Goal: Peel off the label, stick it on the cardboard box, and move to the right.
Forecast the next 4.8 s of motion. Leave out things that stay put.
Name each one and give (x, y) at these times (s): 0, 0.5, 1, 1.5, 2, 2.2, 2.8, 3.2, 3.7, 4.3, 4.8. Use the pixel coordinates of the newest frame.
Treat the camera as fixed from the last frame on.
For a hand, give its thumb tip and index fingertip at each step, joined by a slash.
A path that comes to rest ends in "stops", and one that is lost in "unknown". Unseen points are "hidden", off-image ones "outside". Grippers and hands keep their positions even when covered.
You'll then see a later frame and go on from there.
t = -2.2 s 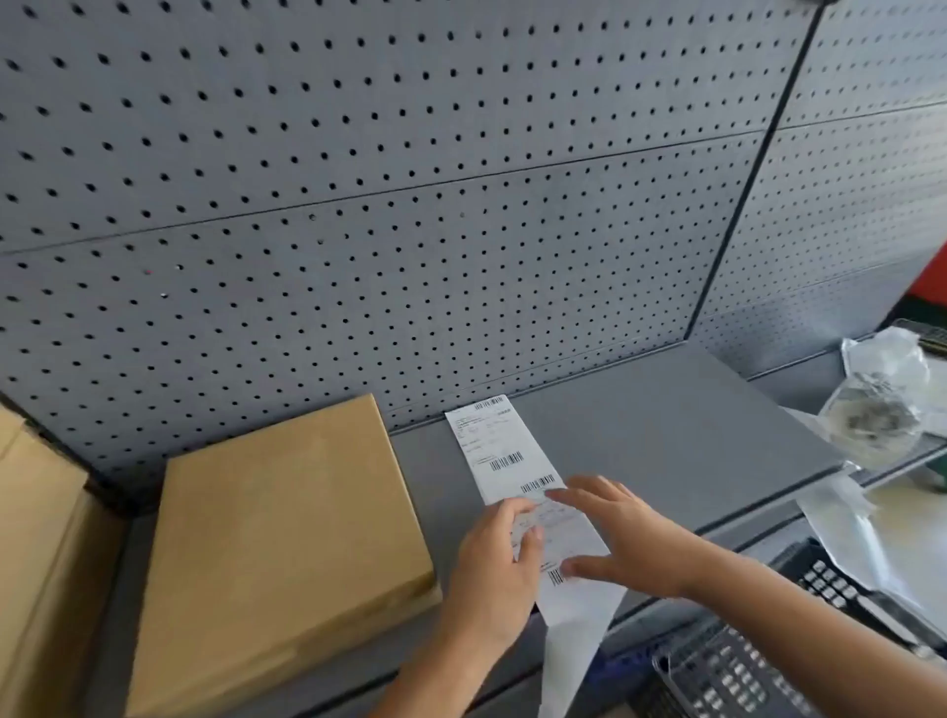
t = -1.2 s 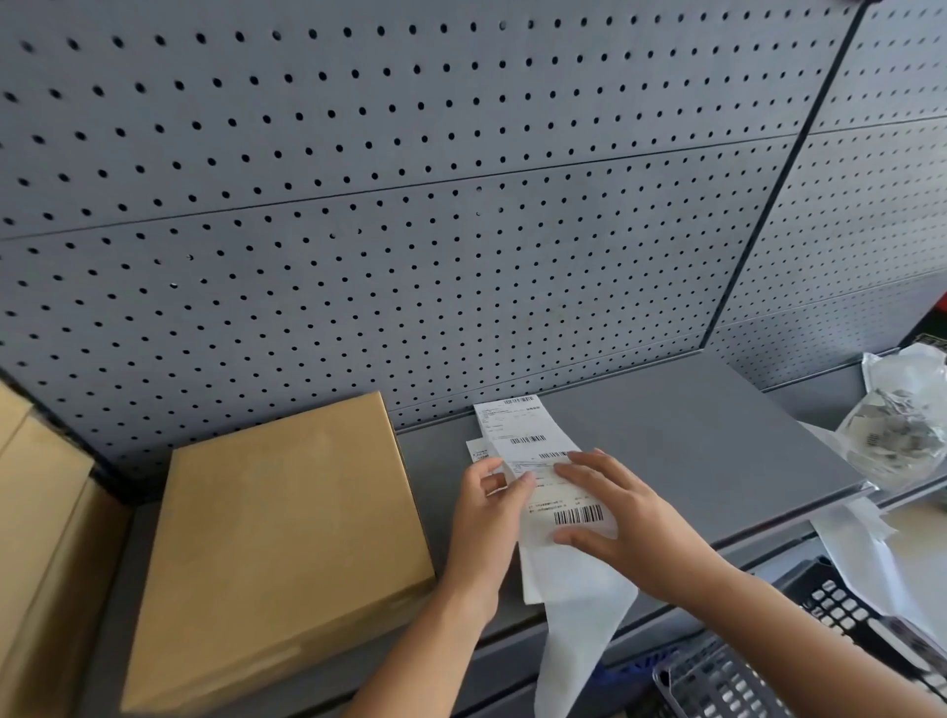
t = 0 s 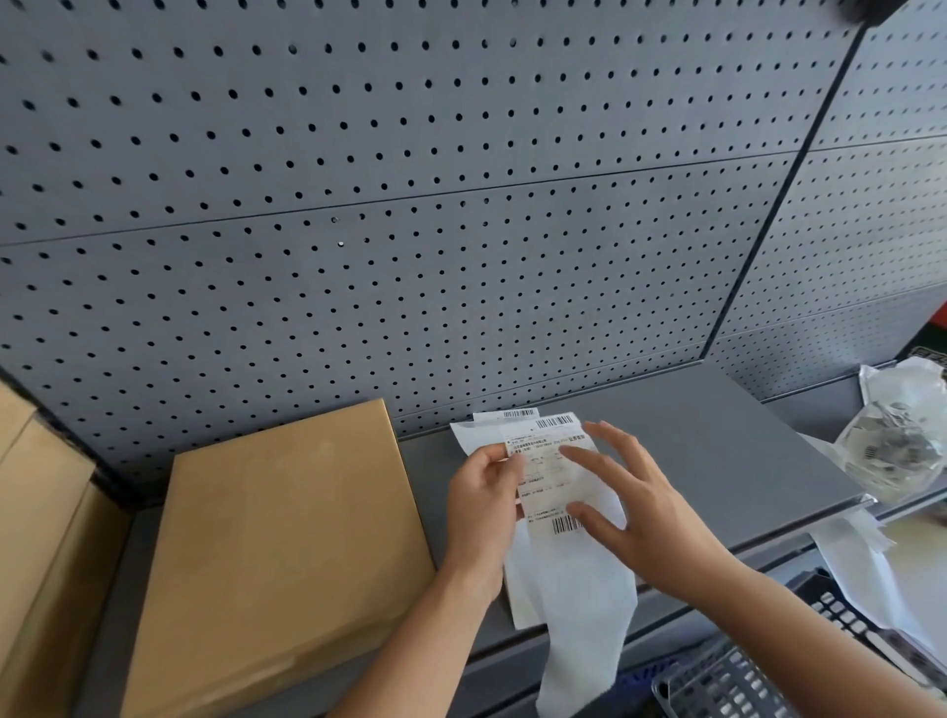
white shipping label: (552, 474) (558, 463) (553, 450) (536, 440) (527, 432) (528, 436) (567, 465) (585, 480) (582, 438) (567, 447) (578, 443)
long label backing strip: (580, 570) (584, 569) (587, 563) (564, 567) (559, 567) (563, 568) (580, 571) (601, 574) (584, 566) (581, 570) (564, 582)
left hand: (518, 455)/(527, 450) (525, 455)/(526, 451) (574, 550)/(526, 443) (552, 509)/(528, 481) (544, 487)/(553, 479) (545, 490)/(552, 476) (572, 468)/(563, 475) (568, 479)/(561, 475) (571, 535)/(571, 516) (555, 477)/(557, 476) (549, 526)/(555, 515)
right hand: (569, 508)/(561, 449) (555, 504)/(543, 463) (572, 454)/(554, 436) (565, 486)/(552, 471) (562, 479)/(557, 473) (571, 466)/(567, 469) (575, 466)/(569, 462) (590, 478)/(585, 480) (603, 417)/(596, 410) (604, 434)/(594, 435) (609, 403)/(599, 407)

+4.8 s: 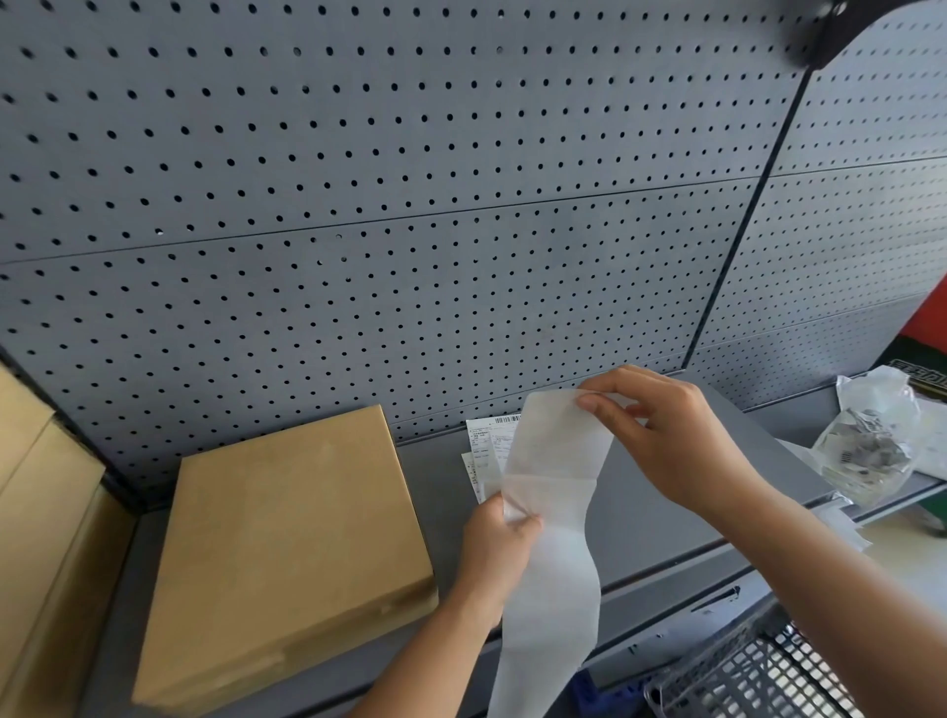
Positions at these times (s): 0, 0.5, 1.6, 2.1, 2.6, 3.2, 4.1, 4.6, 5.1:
white shipping label: (559, 435) (549, 428) (516, 415) (382, 456) (293, 496) (299, 502) (299, 517) stops
long label backing strip: (550, 570) (549, 560) (510, 548) stops
left hand: (537, 520)/(543, 510) (529, 465)/(536, 473) (476, 432)/(511, 487) (342, 446)/(364, 445) (235, 488)/(259, 487) (245, 493)/(256, 489) (257, 503)/(226, 493) (269, 487)/(266, 441) (269, 496)/(265, 450)
right hand: (587, 399)/(578, 403) (584, 405)/(575, 407) (563, 396)/(552, 398) (412, 518)/(396, 481) (339, 466)/(323, 481) (328, 476)/(328, 481) (328, 483)/(331, 466) (306, 487)/(306, 458) (292, 501)/(299, 452)

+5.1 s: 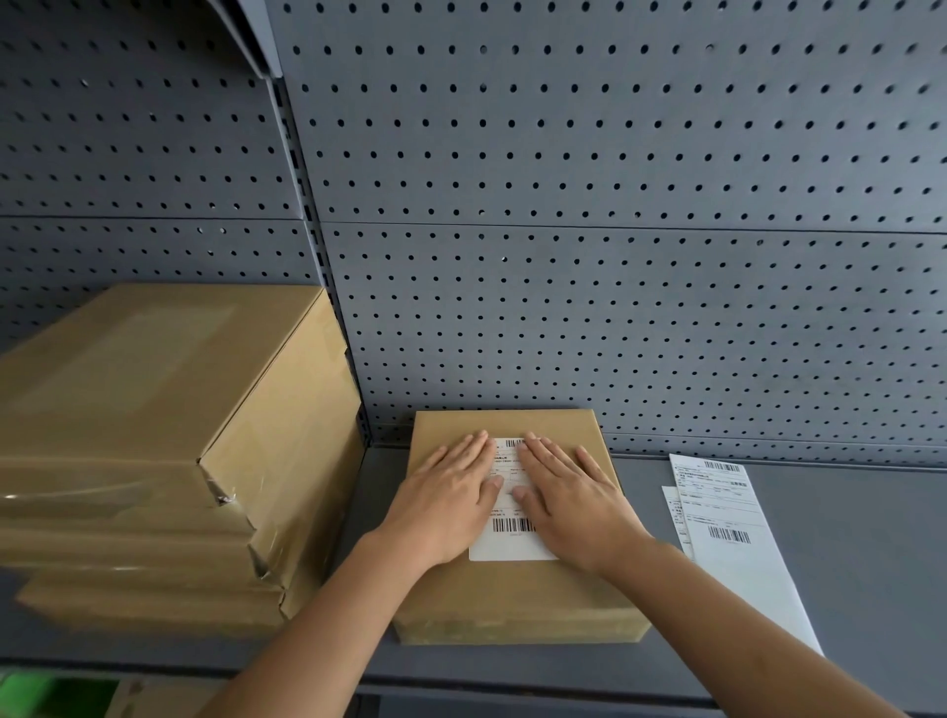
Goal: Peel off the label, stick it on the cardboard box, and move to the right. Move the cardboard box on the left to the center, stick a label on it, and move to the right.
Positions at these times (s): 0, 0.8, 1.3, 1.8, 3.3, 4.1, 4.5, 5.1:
brown cardboard box: (515, 527) (515, 527) (515, 527) (515, 527) (906, 524) outside outside outside
white shipping label: (511, 499) (514, 497) (514, 497) (514, 497) (930, 495) outside outside outside
left hand: (499, 472)/(494, 427) (512, 524)/(508, 467) (514, 561)/(507, 485) (470, 575)/(456, 502) (835, 538)/(809, 505) outside/(913, 545) outside/(865, 497) (734, 378)/(691, 361)
right hand: (519, 484)/(521, 438) (536, 537)/(522, 475) (554, 573)/(536, 497) (564, 603)/(553, 527) outside outside outside (916, 411)/(902, 391)

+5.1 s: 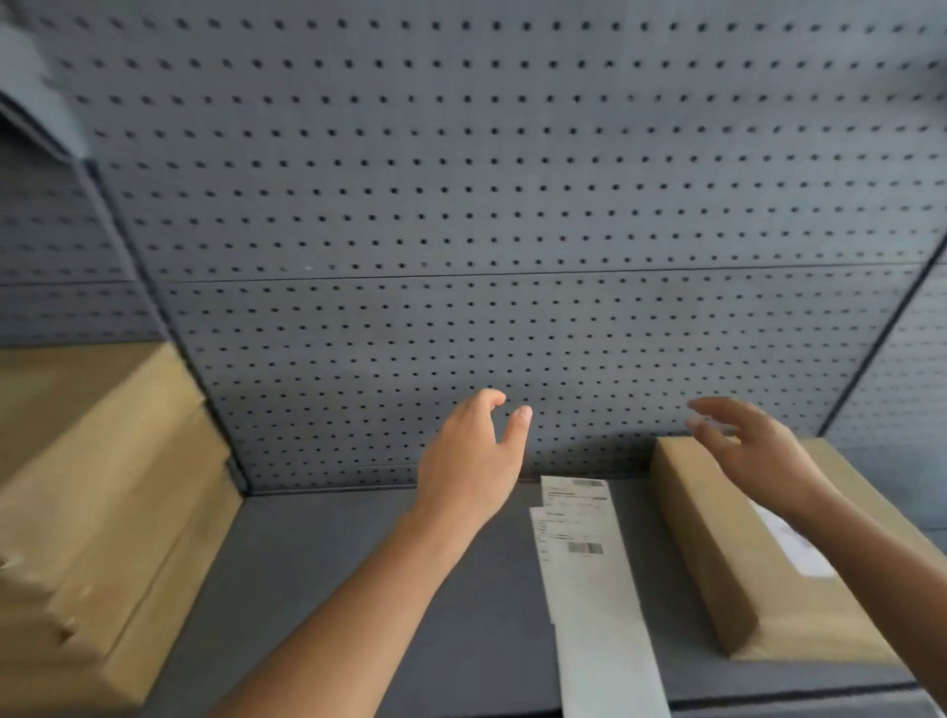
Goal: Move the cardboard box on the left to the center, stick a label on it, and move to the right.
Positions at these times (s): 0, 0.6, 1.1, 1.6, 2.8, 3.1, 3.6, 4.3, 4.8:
brown cardboard box: (71, 437) (71, 437) (71, 437) (40, 443) (387, 491) (401, 532) (389, 561) (370, 565) (370, 565)
left hand: (524, 403)/(505, 390) (139, 344)/(143, 334) outside outside (241, 521)/(231, 475) (290, 575)/(270, 526) (298, 602)/(268, 559) (468, 564)/(471, 507) (596, 563)/(606, 554)
right hand: (691, 419)/(688, 402) (371, 365)/(377, 350) (141, 379)/(175, 354) (45, 412)/(112, 396) (458, 462)/(450, 436) (475, 515)/(467, 480) (465, 542)/(458, 503) (583, 538)/(579, 510) (588, 641)/(595, 562)

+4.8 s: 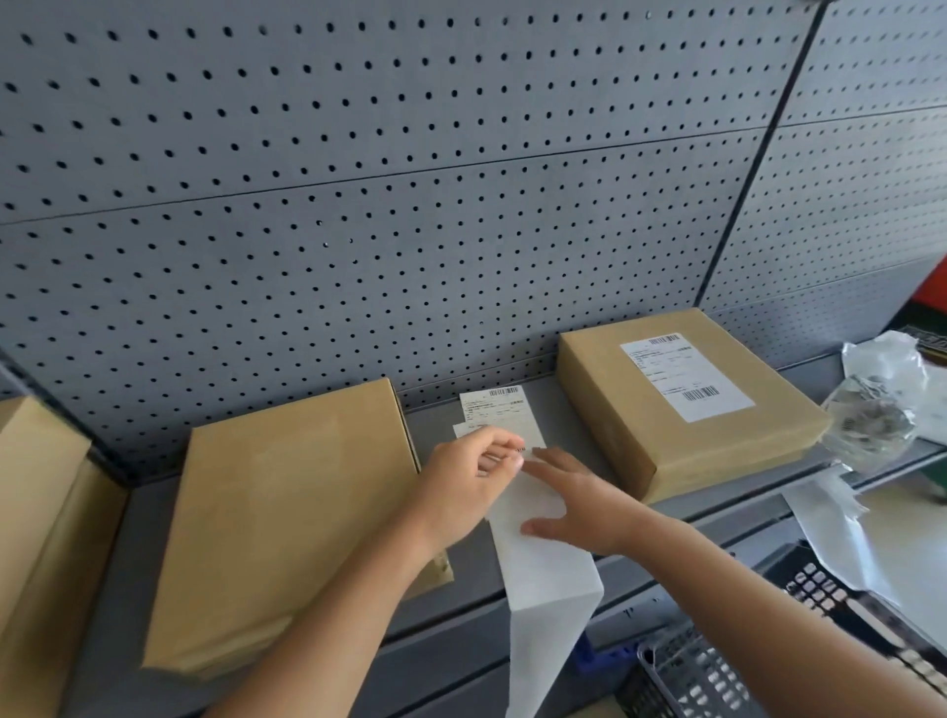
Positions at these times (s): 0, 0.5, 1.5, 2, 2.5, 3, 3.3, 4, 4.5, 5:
white shipping label: (499, 415) (521, 445) (498, 398) (514, 422) (500, 464) (504, 469) (502, 466) (500, 468) (512, 468) (520, 455)
long label backing strip: (543, 563) (561, 543) (513, 525) (514, 527) (493, 559) (511, 556) (513, 557) (513, 558) (499, 564) (523, 556)
left hand: (516, 455)/(525, 445) (492, 444)/(502, 453) (482, 430)/(489, 412) (494, 458)/(504, 425) (446, 400)/(479, 410) (451, 407)/(474, 416) (456, 413)/(474, 420) (461, 417)/(475, 431) (458, 402)/(481, 420) (484, 405)/(495, 425)
right hand: (522, 526)/(520, 458) (536, 452)/(529, 445) (530, 447)/(520, 424) (521, 378)/(521, 344) (525, 414)/(510, 402) (481, 419)/(477, 405) (485, 418)/(476, 409) (490, 423)/(480, 419) (520, 402)/(509, 403) (517, 392)/(506, 397)

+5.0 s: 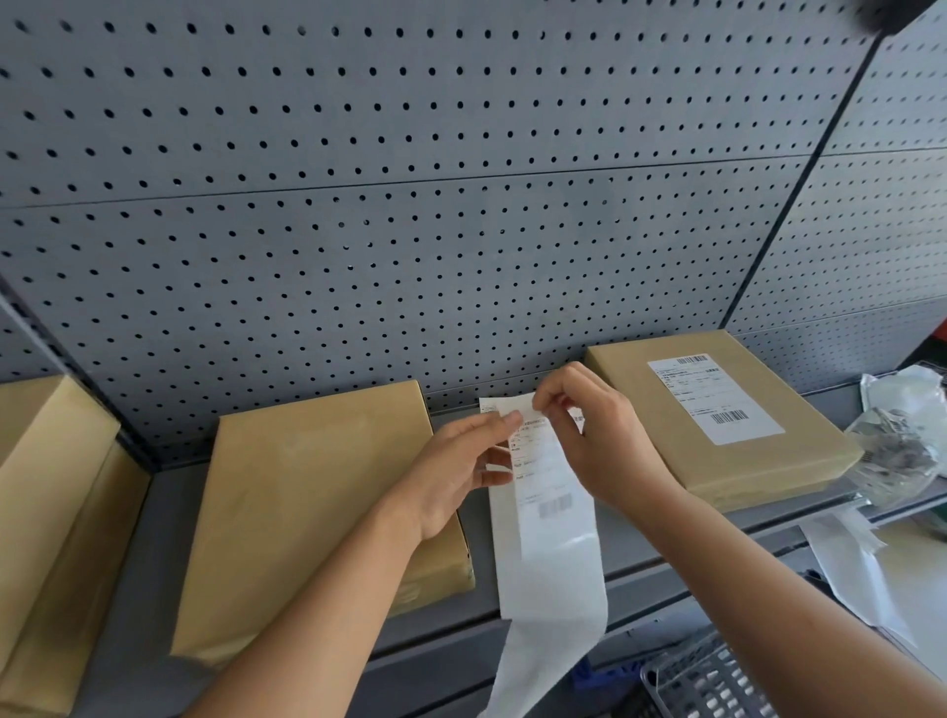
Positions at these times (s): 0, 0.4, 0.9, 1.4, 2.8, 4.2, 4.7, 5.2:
white shipping label: (547, 466) (520, 449) (556, 415) (545, 413) (572, 386) (462, 409) (379, 412) (302, 446)
long label backing strip: (555, 570) (527, 557) (545, 542) (554, 536) (533, 535) (552, 549) stops
left hand: (521, 415)/(526, 435) (503, 421)/(508, 439) (508, 404)/(521, 438) (511, 408)/(528, 425) (501, 429)/(504, 461) (419, 383)/(450, 395) (336, 409)/(344, 415) (254, 445)/(273, 452)
right hand: (554, 403)/(544, 408) (565, 392)/(544, 391) (611, 352)/(588, 351) (577, 369)/(556, 368) (643, 324)/(618, 313) (509, 338)/(471, 312) (401, 336)/(379, 282) (357, 426)/(355, 447)

